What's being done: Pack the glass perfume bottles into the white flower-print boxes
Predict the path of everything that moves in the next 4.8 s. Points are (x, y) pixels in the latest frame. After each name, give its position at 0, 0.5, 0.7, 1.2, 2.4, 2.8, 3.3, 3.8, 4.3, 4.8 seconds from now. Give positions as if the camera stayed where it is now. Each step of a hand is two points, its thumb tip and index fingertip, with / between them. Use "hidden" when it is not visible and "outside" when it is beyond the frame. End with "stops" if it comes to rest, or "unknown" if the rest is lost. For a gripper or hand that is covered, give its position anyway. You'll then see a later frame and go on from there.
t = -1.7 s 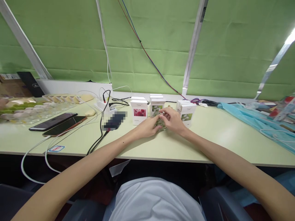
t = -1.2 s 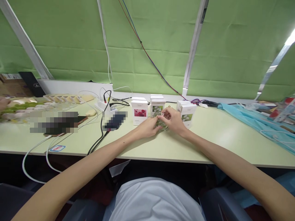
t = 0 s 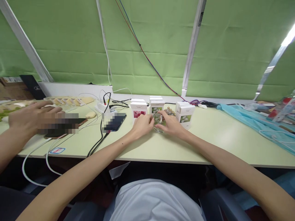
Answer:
white box with green-and-white flower print: (186, 118) (186, 118) (186, 118) (186, 118) (187, 118) (188, 107) (169, 94) (154, 95) (156, 109) (154, 115)
left hand: (153, 119)/(152, 125) (157, 119)/(156, 126) (158, 119)/(157, 126) (158, 119)/(158, 124) (181, 114)/(179, 115) (182, 102)/(180, 102) (161, 87)/(159, 88) (147, 88)/(142, 89) (153, 99)/(147, 100) (153, 107)/(155, 104)

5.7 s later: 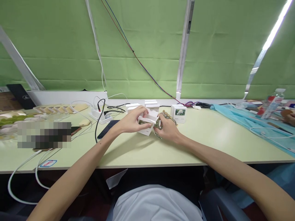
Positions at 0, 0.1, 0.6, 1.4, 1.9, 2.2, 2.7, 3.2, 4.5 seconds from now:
clear glass perfume bottle: (159, 127) (159, 127) (158, 127) (164, 120) (164, 121) (164, 121) (165, 121) (167, 119) (172, 115)
white box with green-and-white flower print: (147, 123) (147, 123) (147, 124) (152, 125) (152, 127) (152, 127) (152, 128) (153, 127) (154, 134)
left hand: (150, 125)/(144, 120) (153, 124)/(145, 121) (149, 121)/(146, 121) (151, 119)/(147, 120) (152, 116)/(149, 117) (156, 117)/(150, 116) (160, 122)/(152, 115) (158, 124)/(153, 113) (162, 132)/(160, 125)
right hand: (156, 127)/(155, 119) (156, 127)/(155, 121) (155, 127)/(155, 122) (160, 118)/(163, 113) (159, 119)/(162, 114) (160, 120)/(163, 115) (160, 120)/(163, 115) (163, 115)/(167, 111) (169, 107)/(176, 105)

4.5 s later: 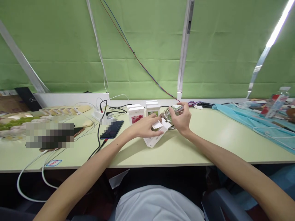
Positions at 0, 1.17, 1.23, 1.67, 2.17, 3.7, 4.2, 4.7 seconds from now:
clear glass perfume bottle: (172, 115) (166, 120) (166, 120) (166, 121) (165, 123) (163, 124) stops
right hand: (170, 107)/(177, 105) (163, 114)/(170, 113) (163, 114)/(170, 113) (163, 114)/(169, 114) (163, 114)/(167, 116) (161, 116)/(164, 119) (161, 116)/(163, 120) (164, 116)/(164, 120)

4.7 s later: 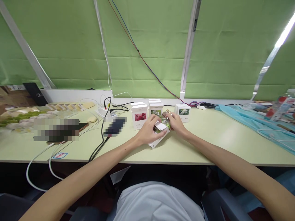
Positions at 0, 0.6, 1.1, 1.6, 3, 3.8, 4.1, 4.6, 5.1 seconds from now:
right hand: (167, 114)/(166, 118) (166, 115)/(166, 119) (165, 115)/(166, 120) (165, 115)/(165, 121) (163, 116)/(163, 123) (163, 117)/(163, 123) (162, 118)/(163, 125) (159, 120)/(162, 124) (159, 120)/(162, 125)

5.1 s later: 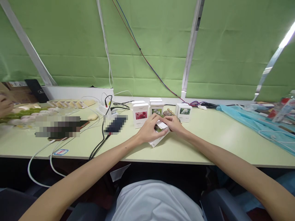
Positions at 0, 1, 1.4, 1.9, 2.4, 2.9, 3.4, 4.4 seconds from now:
white box with green-and-white flower print: (157, 133) (157, 133) (158, 133) (158, 133) (159, 132) (160, 132) (163, 130) (164, 129)
right hand: (160, 119)/(162, 124) (159, 119)/(164, 127) (159, 119)/(164, 127) (159, 118)/(164, 127) (165, 112)/(167, 120) (163, 113)/(164, 117) (166, 114)/(166, 111) (166, 110)/(166, 112)

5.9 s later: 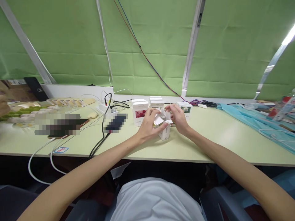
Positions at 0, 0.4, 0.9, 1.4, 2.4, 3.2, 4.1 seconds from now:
right hand: (169, 105)/(166, 109) (168, 106)/(164, 112) (168, 106)/(164, 114) (167, 106)/(163, 115) (167, 107)/(163, 115) stops

